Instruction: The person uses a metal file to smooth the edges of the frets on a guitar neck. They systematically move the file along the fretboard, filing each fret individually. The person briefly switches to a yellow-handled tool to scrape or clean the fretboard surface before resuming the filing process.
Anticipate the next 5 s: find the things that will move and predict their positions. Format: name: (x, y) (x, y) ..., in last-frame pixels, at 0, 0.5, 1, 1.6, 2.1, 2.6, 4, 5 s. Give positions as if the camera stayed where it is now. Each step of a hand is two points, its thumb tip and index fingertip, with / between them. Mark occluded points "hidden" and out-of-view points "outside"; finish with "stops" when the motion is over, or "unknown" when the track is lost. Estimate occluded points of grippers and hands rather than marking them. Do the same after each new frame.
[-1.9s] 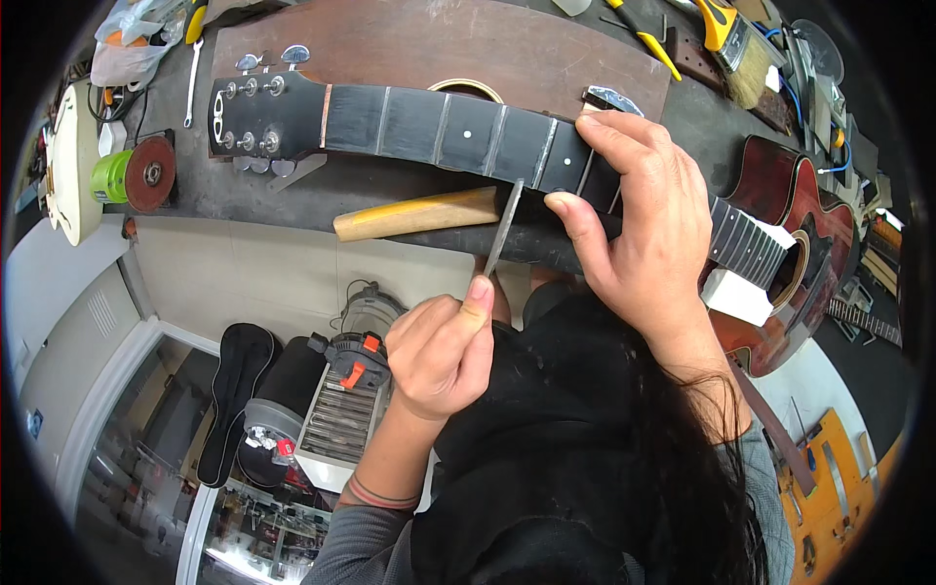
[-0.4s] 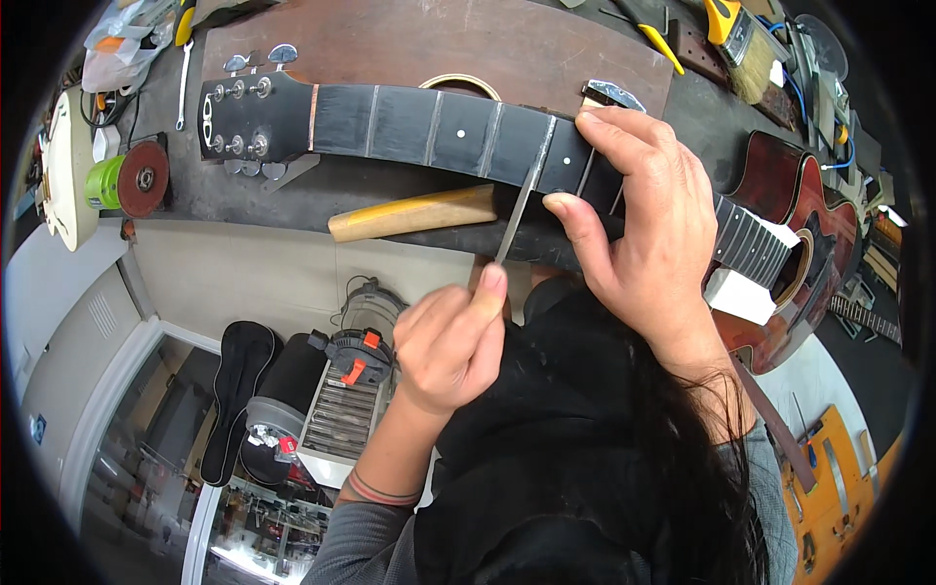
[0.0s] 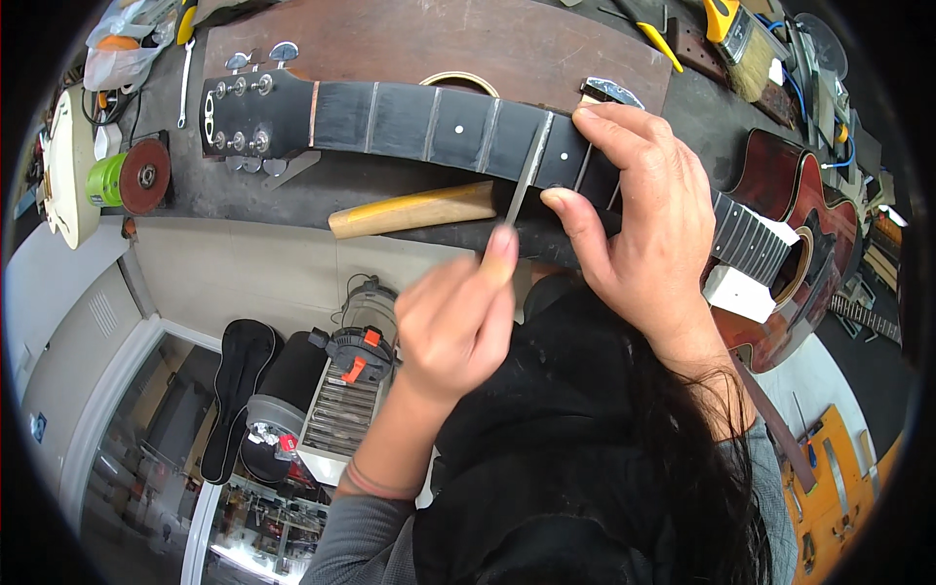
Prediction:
thin metal fret file: (526, 175) (502, 231) (508, 165) (425, 212) (476, 169) (516, 155) (553, 135) (546, 154)
left hand: (495, 267)/(513, 221) (478, 305)/(487, 274) (481, 252)/(495, 223) (438, 299)/(389, 254) (471, 268)/(442, 220) (501, 252)/(495, 206) (513, 254)/(536, 197) (508, 258)/(533, 204)

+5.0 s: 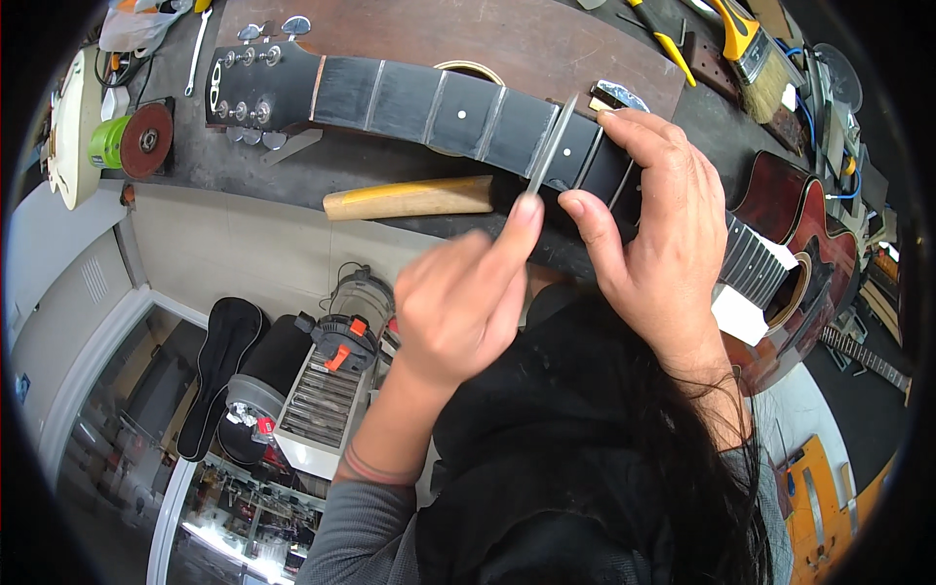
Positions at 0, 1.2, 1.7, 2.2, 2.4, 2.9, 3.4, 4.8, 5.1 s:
thin metal fret file: (550, 151) (549, 152) (532, 195) (539, 163) (541, 169) (526, 198) (566, 97) (560, 108) (536, 166)
left hand: (501, 254)/(531, 199) (497, 262)/(523, 213) (498, 272)/(522, 223) (501, 262)/(526, 208) (504, 259)/(531, 204) (495, 272)/(521, 222) (518, 225)/(548, 161) (509, 241)/(539, 184) (498, 268)/(523, 219)

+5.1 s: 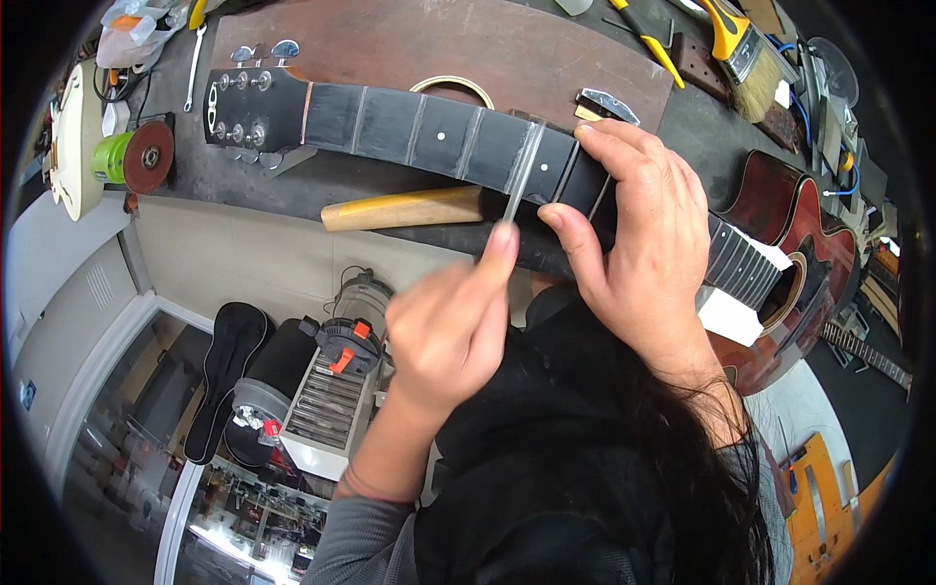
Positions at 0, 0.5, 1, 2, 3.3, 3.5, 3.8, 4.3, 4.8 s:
thin metal fret file: (522, 177) (402, 266) (344, 230) (458, 230) (367, 151) (373, 166) (478, 199) (533, 178) (556, 170)
left hand: (488, 275)/(508, 230) (409, 338)/(383, 295) (373, 315)/(336, 254) (448, 312)/(443, 264) (385, 270)/(330, 192) (388, 277)/(349, 200) (460, 288)/(424, 221) (496, 265)/(476, 218) (518, 260)/(523, 221)
right hand: (556, 209)/(591, 132) (549, 245)/(538, 153) (554, 320)/(546, 306) (593, 268)/(592, 217) (570, 251)/(534, 197) (564, 280)/(539, 260) (613, 240)/(596, 188) (600, 229)/(606, 151) (592, 216)/(609, 146)

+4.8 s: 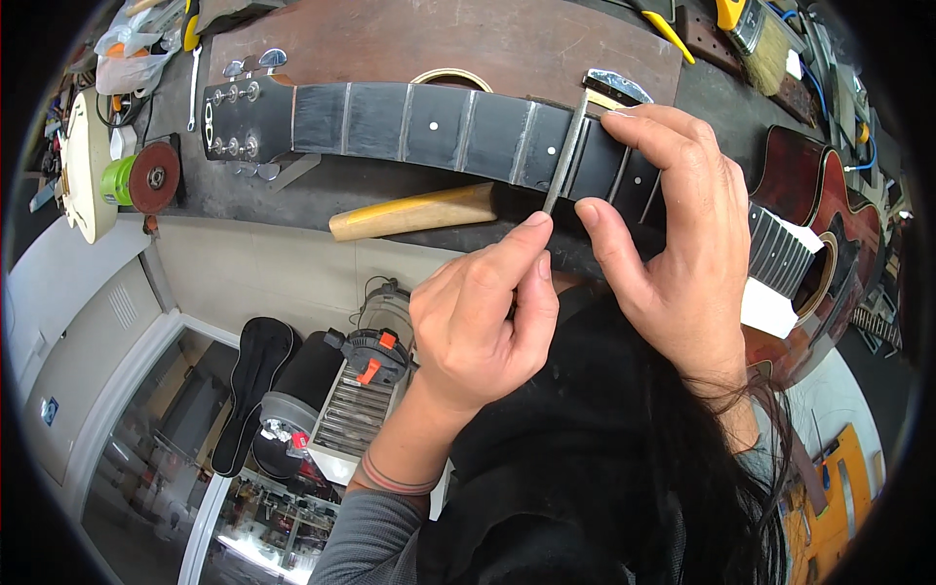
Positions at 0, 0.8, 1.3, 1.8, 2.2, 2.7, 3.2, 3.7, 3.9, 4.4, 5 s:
thin metal fret file: (565, 158) (561, 148) (554, 190) (528, 252) (543, 222) (575, 125) (533, 246) (544, 224) (574, 141) (525, 261) (573, 142)
left hand: (532, 260)/(532, 217) (527, 267)/(542, 226) (523, 275)/(541, 235) (501, 318)/(513, 295) (516, 296)/(531, 264) (535, 254)/(553, 206) (502, 308)/(519, 295) (522, 288)/(539, 247) (531, 259)/(551, 215) (502, 314)/(514, 300) (534, 256)/(553, 212)

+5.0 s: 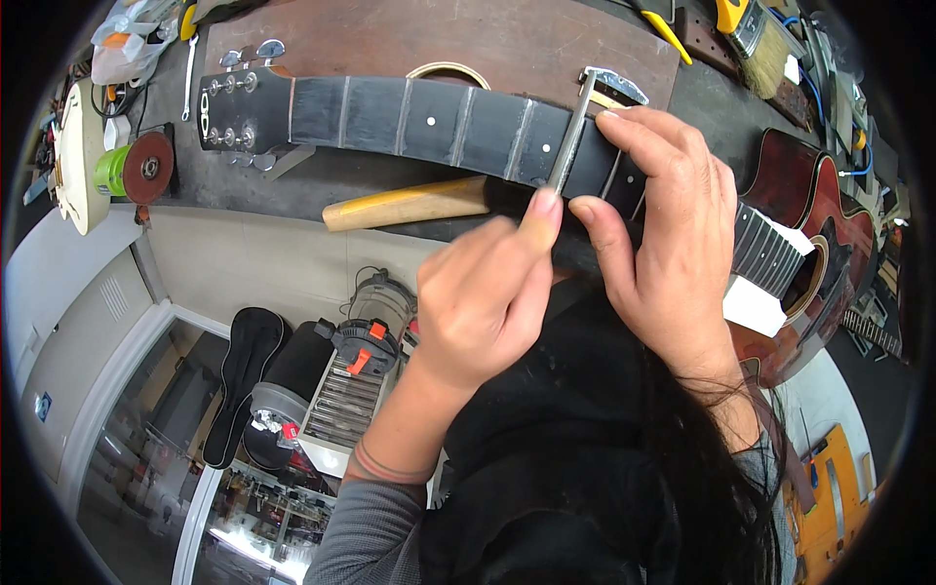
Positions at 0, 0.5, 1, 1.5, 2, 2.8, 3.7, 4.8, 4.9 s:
thin metal fret file: (570, 137) (526, 242) (545, 203) (577, 116) (540, 222) (548, 188) (569, 144) (527, 191) (542, 186)
left hand: (528, 249)/(549, 206) (497, 310)/(512, 280) (513, 287)/(531, 236) (525, 251)/(552, 199) (510, 295)/(528, 252) (519, 270)/(540, 223) (525, 267)/(548, 218) (503, 283)/(481, 240) (512, 278)/(493, 236)
right hand: (594, 199)/(613, 118) (591, 201)/(610, 120) (586, 207)/(609, 120) (584, 208)/(608, 118) (589, 210)/(611, 123) (583, 214)/(605, 122) (587, 207)/(609, 118) (644, 217)/(640, 163) (642, 214)/(640, 156)

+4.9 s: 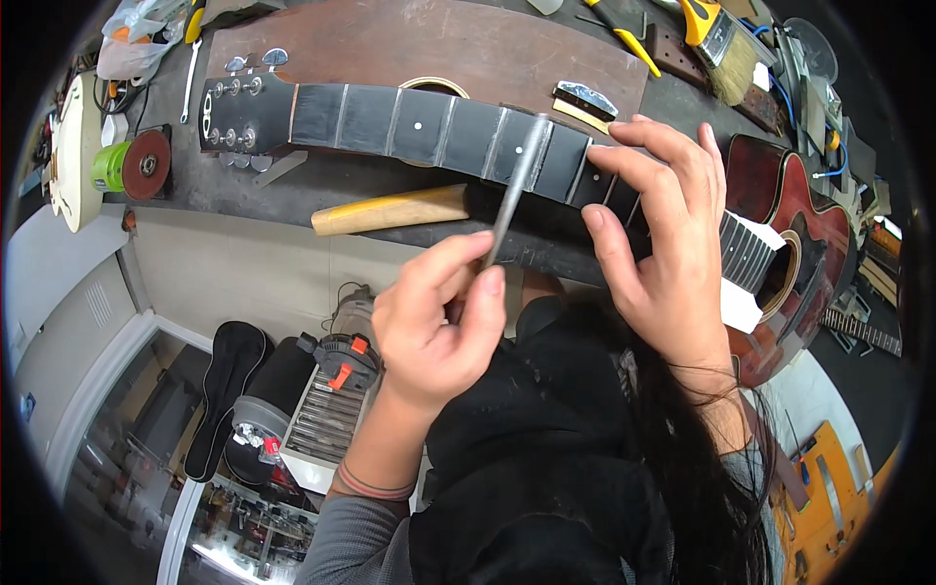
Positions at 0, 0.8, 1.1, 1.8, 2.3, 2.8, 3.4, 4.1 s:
thin metal fret file: (513, 190) (525, 208) (527, 218) (524, 224) (555, 133) (516, 243) (560, 123) (560, 121)
left hand: (487, 277)/(469, 236) (499, 288)/(517, 241) (495, 289)/(518, 244) (501, 298)/(521, 243) (513, 259)/(538, 200) (490, 308)/(506, 273) (516, 251)/(543, 195) (517, 251)/(540, 197)
right hand: (607, 213)/(602, 159) (604, 223)/(559, 172) (608, 220)/(559, 173) (610, 221)/(559, 171) (609, 220)/(558, 173) (607, 219)/(558, 172) (610, 218)/(565, 167) unknown

